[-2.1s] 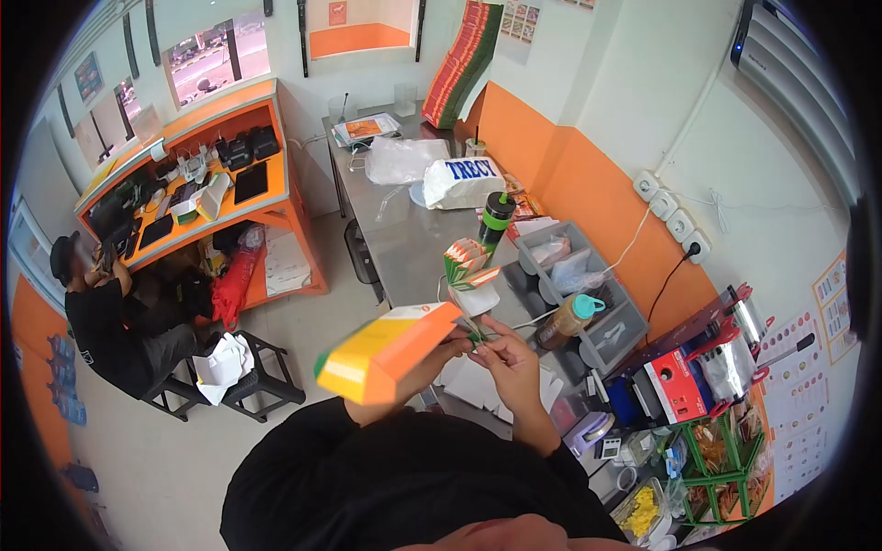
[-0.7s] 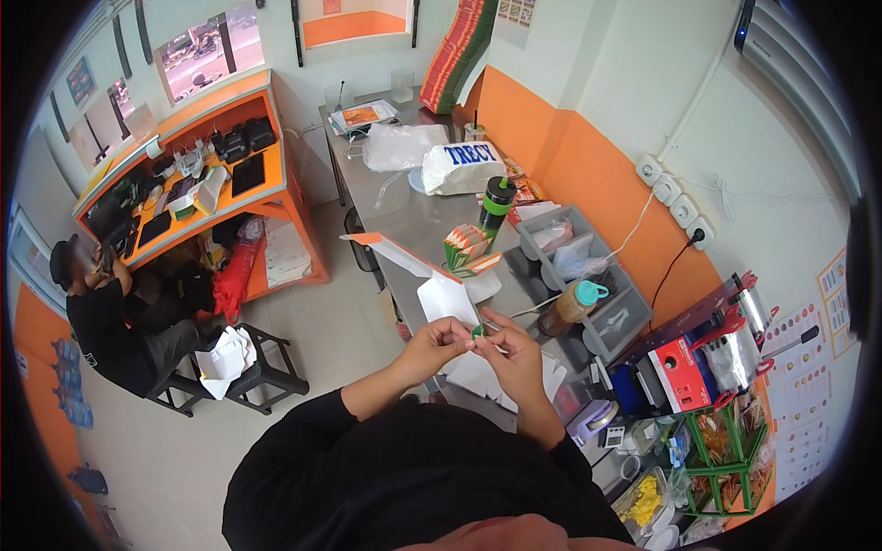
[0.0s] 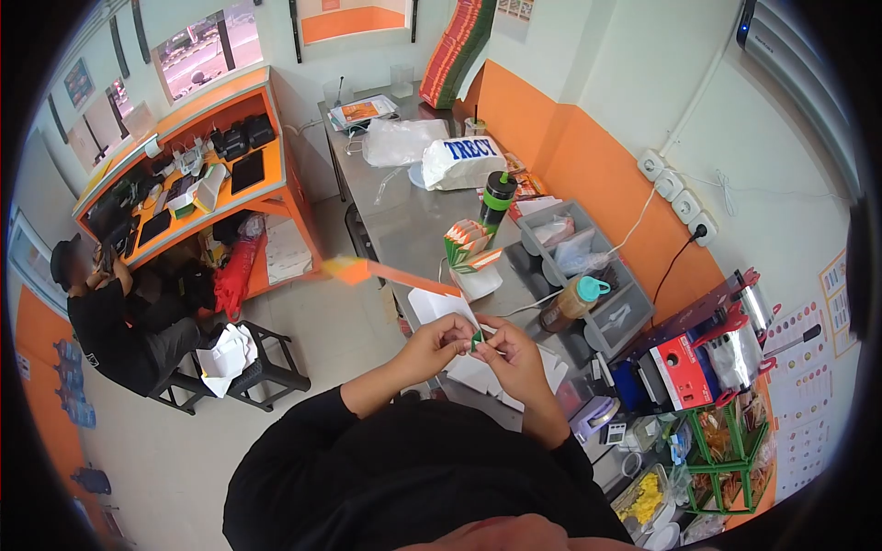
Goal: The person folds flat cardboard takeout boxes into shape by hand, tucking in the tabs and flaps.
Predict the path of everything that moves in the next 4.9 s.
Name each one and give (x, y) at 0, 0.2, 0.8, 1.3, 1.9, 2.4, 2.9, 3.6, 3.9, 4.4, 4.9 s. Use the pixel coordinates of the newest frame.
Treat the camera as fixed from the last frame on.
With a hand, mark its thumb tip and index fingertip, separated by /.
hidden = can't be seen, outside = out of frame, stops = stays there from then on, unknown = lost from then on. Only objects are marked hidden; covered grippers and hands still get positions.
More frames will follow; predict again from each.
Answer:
orange, green and white takeout box: (427, 298) (433, 289) (405, 282) (400, 280) (479, 315) (445, 324) (438, 299) (441, 303) (443, 302) (431, 303) (410, 311)
left hand: (468, 344)/(471, 337) (471, 347)/(474, 340) (469, 348)/(471, 341) (467, 347)/(462, 339) (449, 382)/(472, 358) (434, 304)/(448, 306) (452, 329)/(454, 319) (463, 335)/(457, 332) (466, 339)/(460, 335) (465, 336)/(466, 324) (462, 338)/(451, 339)
right hand: (478, 349)/(486, 352) (477, 348)/(486, 351) (465, 356)/(480, 353) (454, 364)/(467, 354) (509, 324)/(519, 304) (482, 340)/(473, 313) (468, 339)/(473, 314) (479, 335)/(479, 326) (472, 338)/(473, 334) (465, 341)/(475, 341) (470, 342)/(471, 327)

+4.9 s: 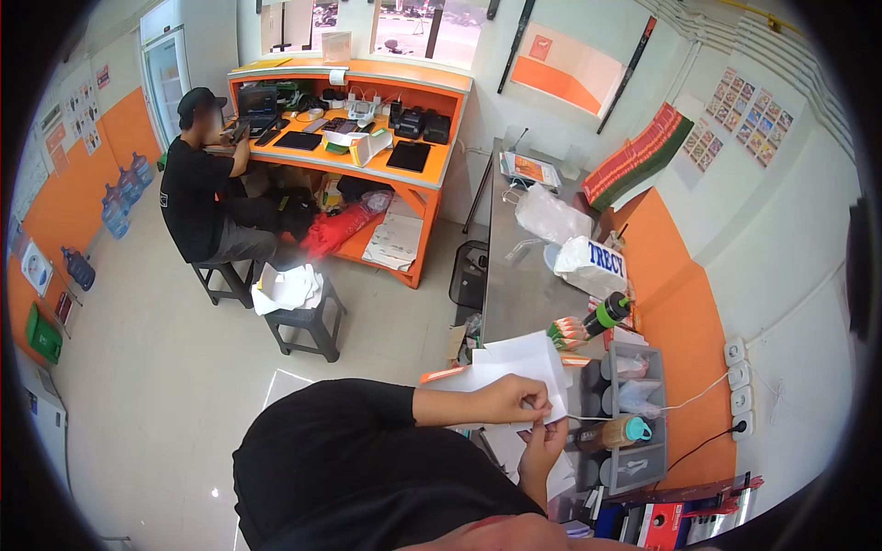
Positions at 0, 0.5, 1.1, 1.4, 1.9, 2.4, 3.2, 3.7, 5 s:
orange, green and white takeout box: (513, 366) (534, 382) (534, 385) (532, 381) (533, 383) (548, 372) (545, 377) (543, 383) (556, 375)
left hand: (544, 411)/(535, 407) (527, 422)/(540, 402) (524, 429)/(531, 420) (525, 433)/(535, 422) (529, 422)/(542, 411) (529, 414)/(537, 401) (539, 419)/(536, 413) (541, 403)/(538, 408) (524, 405)/(532, 403)
right hand: (539, 418)/(546, 406) (553, 421)/(562, 409) (551, 419)/(557, 417) (546, 424)/(556, 415) (552, 421)/(558, 411) (561, 419)/(554, 418) (552, 418)/(557, 416) (550, 419)/(553, 416) (578, 419)/(580, 415)

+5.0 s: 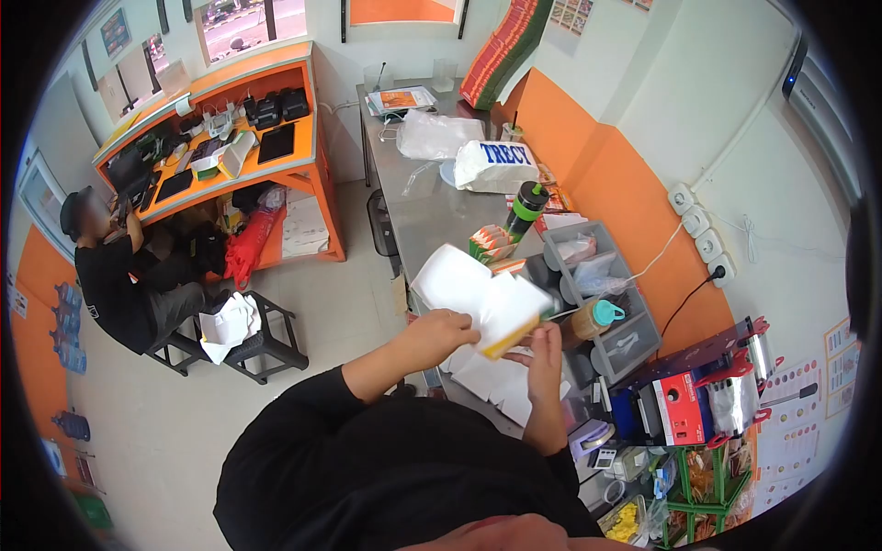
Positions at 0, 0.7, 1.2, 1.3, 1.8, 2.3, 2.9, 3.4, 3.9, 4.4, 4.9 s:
orange, green and white takeout box: (482, 299) (494, 302) (468, 326) (469, 329) (448, 319) (447, 317) (441, 311) (480, 313) (479, 311) (480, 313) (498, 321)
left hand: (463, 342)/(470, 338) (468, 337)/(483, 326) (473, 313)/(476, 310) (477, 320)/(478, 316) (487, 342)/(484, 331) (487, 331)/(487, 323) (478, 325)/(482, 318) (483, 376)/(484, 342) (478, 362)/(472, 350) (470, 358)/(473, 349) (467, 360)/(477, 351)
right hand: (527, 335)/(528, 329) (533, 339)/(533, 339) (517, 344)/(518, 342) (515, 343)/(517, 338) (506, 337)/(507, 328) (498, 344)/(502, 338) (474, 354)/(487, 329) (496, 345)/(487, 340) (502, 345)/(500, 334) (494, 346)/(502, 331) (503, 350)/(509, 329)

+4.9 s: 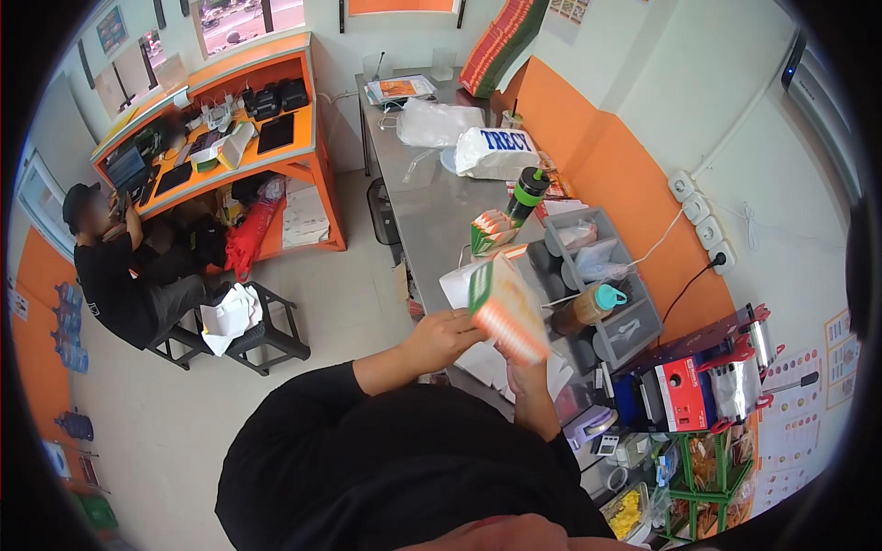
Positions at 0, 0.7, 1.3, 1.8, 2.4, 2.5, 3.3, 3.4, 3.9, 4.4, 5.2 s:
orange, green and white takeout box: (502, 303) (514, 311) (437, 316) (431, 323) (437, 290) (443, 297) (445, 287) (445, 287) (443, 288) (465, 284) (507, 318)
left hand: (471, 343)/(482, 333) (479, 339)/(493, 336) (489, 325)/(485, 319) (493, 327)/(489, 320) (490, 322)/(488, 317) (489, 325)/(491, 319) (487, 323)/(487, 323) (488, 324)/(488, 324) (491, 327)/(488, 322) (493, 328)/(495, 323) (480, 362)/(503, 362)
right hand: (508, 332)/(513, 312) (511, 332)/(513, 314) (499, 330)/(503, 322) (497, 326)/(499, 319) (500, 325)/(500, 321) (502, 325)/(501, 322) (505, 320)/(502, 319) (504, 321)/(502, 320) (500, 324)/(499, 317) (487, 330)/(499, 326) (502, 337)/(527, 294)

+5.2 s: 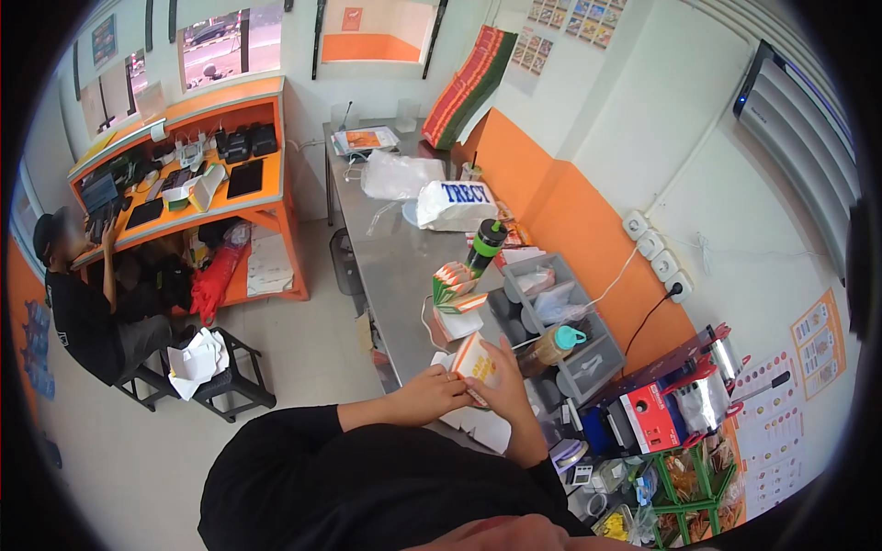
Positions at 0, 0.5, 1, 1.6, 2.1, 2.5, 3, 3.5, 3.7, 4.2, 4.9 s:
orange, green and white takeout box: (471, 364) (477, 390) (460, 398) (461, 400) (481, 388) (472, 380) (481, 315) (470, 310) (459, 327) (433, 348) (461, 301)
stack of folded takeout boxes: (458, 298) (458, 298) (458, 298) (458, 298) (458, 298) (458, 298) (452, 282) (452, 306) (441, 323) (427, 355) (459, 291)
left hand: (448, 405)/(470, 404) (454, 363)/(464, 337) (466, 344)/(474, 347) (474, 363)/(460, 370) (479, 383)/(469, 379) (461, 375)/(453, 364) (457, 303)/(448, 276) (449, 292)/(453, 290) (440, 306)/(444, 305) (425, 336)/(426, 331) (446, 296)/(447, 282)
right hand: (467, 381)/(489, 340) (511, 390)/(506, 342) (498, 346)/(493, 352) (501, 348)/(501, 365) (541, 344)/(517, 355) (484, 375)/(479, 368) (487, 305)/(484, 292) (484, 300)/(486, 292) (469, 325)/(472, 318) (433, 366)/(443, 367) (500, 439)/(524, 447)

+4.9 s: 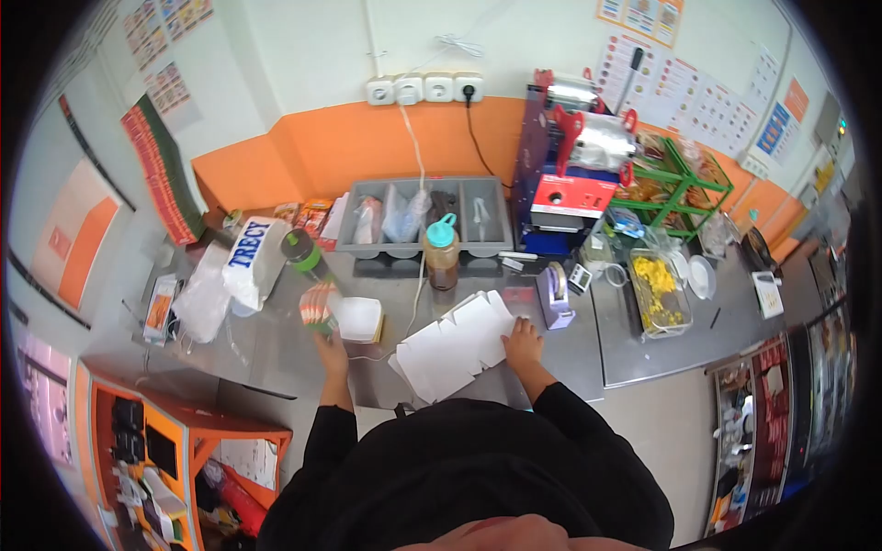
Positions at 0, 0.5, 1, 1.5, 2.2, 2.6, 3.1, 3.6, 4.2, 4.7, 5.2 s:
orange, green and white takeout box: (452, 346) (470, 337) (468, 324) (494, 365) (447, 437) (470, 428) (479, 441) (475, 430) (464, 435) stops
left hand: (336, 327)/(323, 318) (363, 352)/(350, 350) (410, 314)/(429, 301) (490, 384)/(485, 376) (469, 421)/(463, 413) (499, 413)/(488, 404) (503, 419)/(486, 415) (518, 423)/(505, 419) (485, 426)/(487, 424) stops
right hand: (503, 340)/(523, 321) (521, 322)/(523, 314) (530, 339)/(528, 339) (500, 383)/(495, 337) (486, 416)/(467, 407) (502, 405)/(485, 393) (509, 417)/(498, 397) (498, 397)/(499, 391) (499, 416)/(493, 412) stops

